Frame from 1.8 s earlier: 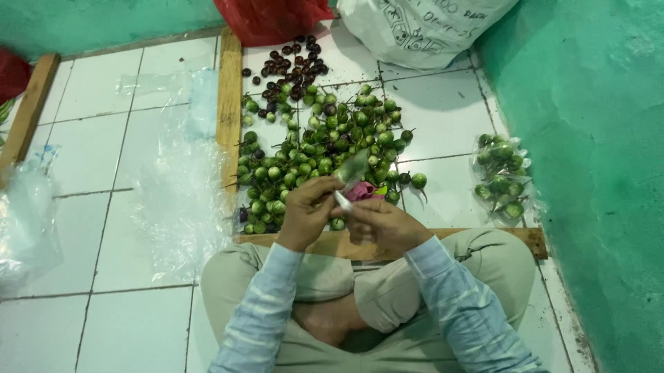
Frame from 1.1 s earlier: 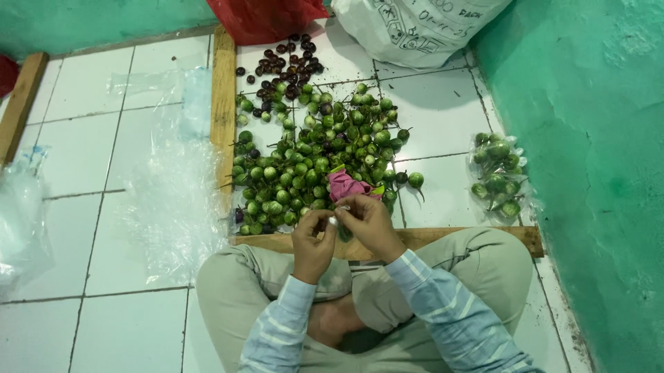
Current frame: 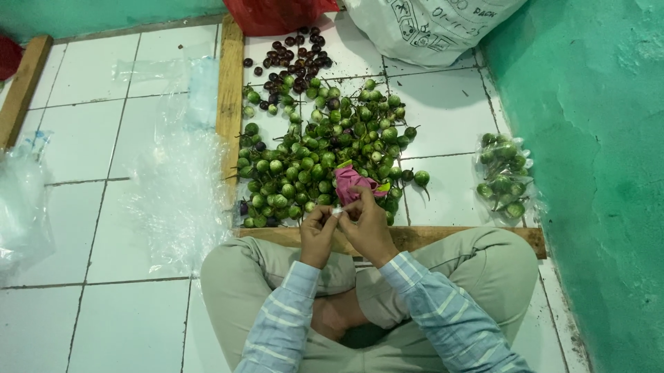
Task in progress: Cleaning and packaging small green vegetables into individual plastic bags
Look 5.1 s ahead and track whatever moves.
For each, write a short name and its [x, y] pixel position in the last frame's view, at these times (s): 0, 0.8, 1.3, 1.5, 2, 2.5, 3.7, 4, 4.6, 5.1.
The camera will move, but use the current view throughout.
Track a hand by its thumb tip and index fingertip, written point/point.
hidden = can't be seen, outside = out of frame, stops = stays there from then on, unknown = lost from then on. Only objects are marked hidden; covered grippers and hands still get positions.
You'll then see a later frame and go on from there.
small clear bag of green eggplants: [337, 214] [339, 220] [382, 204] [448, 187] [538, 208] [538, 212] [515, 201] stops
pink cloth: [354, 182] [354, 182] [354, 182] [354, 182] [354, 182] [354, 182] [350, 178] [349, 181] [375, 163] [379, 160]
left hand: [338, 212]/[339, 214] [334, 206]/[334, 211] [368, 194]/[370, 197] [426, 183]/[425, 175] [533, 218]/[527, 197] [501, 216]/[499, 204] [342, 180]/[339, 182] [349, 178]/[345, 177] [337, 189]/[337, 184] [320, 180]/[316, 165]
right hand: [344, 216]/[349, 188] [340, 229]/[340, 206] [366, 216]/[376, 205] [419, 194]/[434, 190] [538, 201]/[545, 195] [530, 211]/[553, 211] [354, 178]/[354, 170] [364, 180]/[372, 151] [358, 158]/[362, 157] [390, 143]/[376, 148]

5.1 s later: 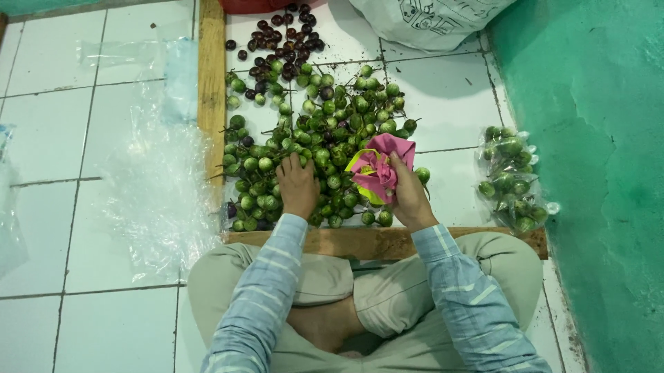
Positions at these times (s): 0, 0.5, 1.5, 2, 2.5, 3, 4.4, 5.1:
pink cloth: [380, 166] [375, 168] [357, 188] [352, 191] [356, 185] [364, 183] [387, 167] [352, 190]
left hand: [314, 181]/[309, 166] [314, 175]/[303, 157] [347, 201]/[336, 180] [321, 178]/[324, 177] [342, 189]/[337, 176] [349, 200]/[340, 172] [351, 199]/[346, 181] [344, 201]/[339, 182]
right hand: [392, 149]/[375, 153] [382, 150]/[369, 163] [353, 175]/[352, 188] [353, 189]/[352, 189] [364, 168]/[352, 159] [353, 175]/[351, 181] [376, 156]/[378, 159] [341, 186]/[345, 179]

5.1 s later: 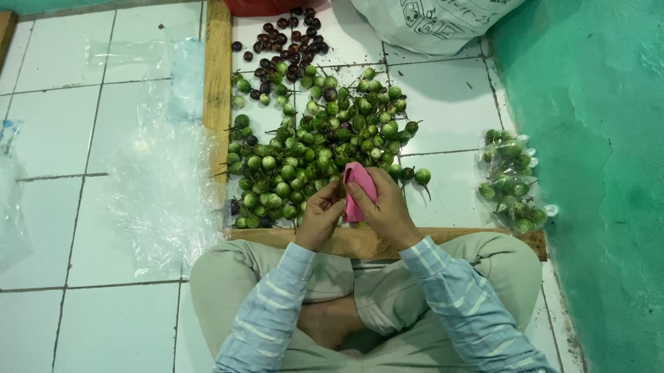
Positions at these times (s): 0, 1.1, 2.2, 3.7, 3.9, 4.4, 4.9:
pink cloth: [358, 189] [355, 185] [402, 155] [369, 171] [362, 179] [392, 163] [338, 194]
small green eggplant: hidden [339, 188] [347, 197] [349, 194] [350, 193] [352, 192] [352, 203]
left hand: [349, 201]/[344, 182] [335, 187]/[338, 182] [349, 194]/[344, 176] [345, 190]/[343, 178] [361, 206]/[354, 187] [345, 189]/[349, 186] [327, 191]/[335, 194]
right hand: [348, 184]/[351, 178] [346, 186]/[344, 188] [379, 160]/[388, 152] [359, 178]/[357, 182] [351, 204]/[357, 165] [382, 163]/[372, 148] [336, 207]/[338, 180]

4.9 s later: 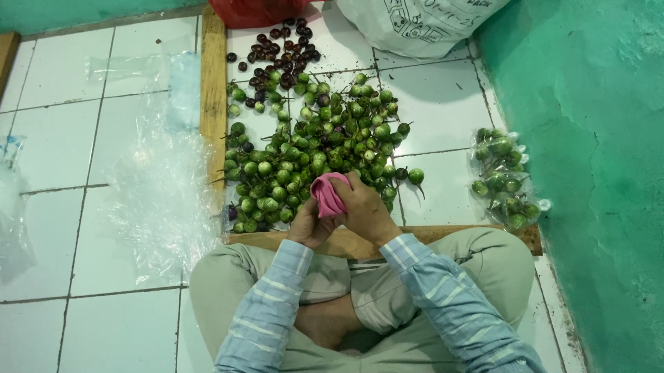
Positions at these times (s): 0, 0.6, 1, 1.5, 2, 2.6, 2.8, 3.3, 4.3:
pink cloth: [330, 194] [374, 161] [374, 161] [376, 161] [385, 156] [389, 152] [388, 152] [371, 160] [365, 163]
small green eggplant: [340, 200] [339, 213] [350, 243] [349, 243] [353, 243] [345, 244] [343, 245] [336, 246] [336, 246]
small green eggplant: [364, 217] [364, 217] [364, 217] [364, 217] [364, 217] [354, 207] [350, 203] [340, 194] [335, 183]
left hand: [321, 193]/[329, 195] [343, 218]/[336, 216] [354, 244]/[343, 243] [344, 249]/[341, 243] [341, 247]/[337, 237] [365, 225]/[369, 216] [365, 225]/[366, 214] [332, 188]/[332, 182] [325, 184]/[326, 189]
right hand: [329, 207]/[329, 180] [362, 171]/[369, 167] [362, 169]/[369, 160] [365, 170]/[371, 158] [368, 161]/[373, 153] [374, 159]/[378, 151] [372, 159]/[376, 152] [377, 156]/[365, 185] [366, 161]/[360, 154]

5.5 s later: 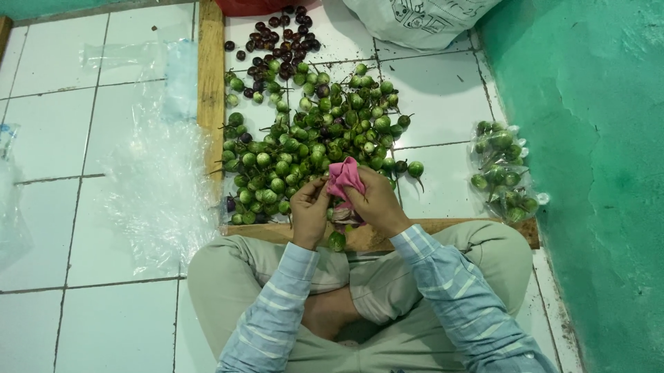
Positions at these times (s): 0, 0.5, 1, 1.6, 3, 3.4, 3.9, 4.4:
pink cloth: [345, 181] [342, 186] [357, 174] [353, 181] [355, 174] [359, 174] [333, 189] [333, 187]
left hand: [331, 181]/[333, 182] [323, 180]/[327, 183] [316, 179]/[326, 174] [343, 211]/[329, 158] [336, 193]/[329, 180] [354, 204]/[338, 174] [329, 192]/[327, 195] [321, 189]/[325, 194]
right hand: [339, 181]/[345, 188] [327, 196]/[330, 185] [353, 167]/[347, 183] [340, 195]/[341, 187] [335, 185]/[338, 176] [341, 183]/[342, 172] [333, 208]/[333, 179] [331, 204]/[333, 183]

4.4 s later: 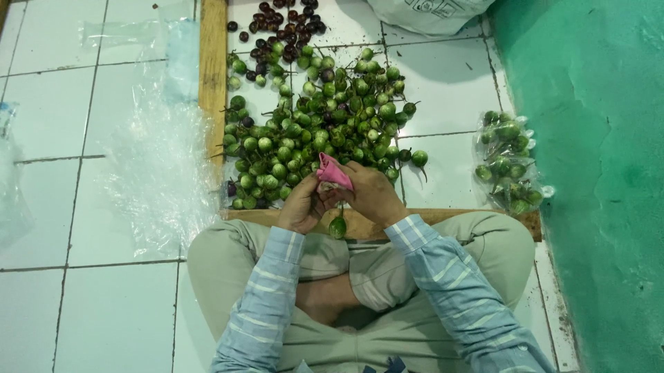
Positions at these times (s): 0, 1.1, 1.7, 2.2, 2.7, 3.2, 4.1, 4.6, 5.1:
pink cloth: [334, 173] [391, 137] [388, 137] [394, 151] [402, 145] [348, 168] [341, 167] [352, 153] [342, 169]
small green eggplant: hidden [387, 195] [387, 195] [383, 183] [379, 171] hidden hidden [332, 169] hidden
left hand: [322, 175]/[325, 180] [322, 214]/[317, 218] [308, 194]/[299, 192] [386, 205]/[371, 205] [378, 185]/[373, 164] [351, 193]/[338, 162] [340, 190]/[322, 147] [330, 177]/[331, 162] [339, 181]/[340, 172]
right hand: [332, 190]/[334, 168] [386, 145]/[386, 140] [384, 145]/[383, 139] [385, 166]/[394, 159] [395, 153]/[394, 143] [341, 178]/[354, 184] [334, 173]/[337, 168] [351, 156]/[339, 155] [340, 168]/[347, 177]

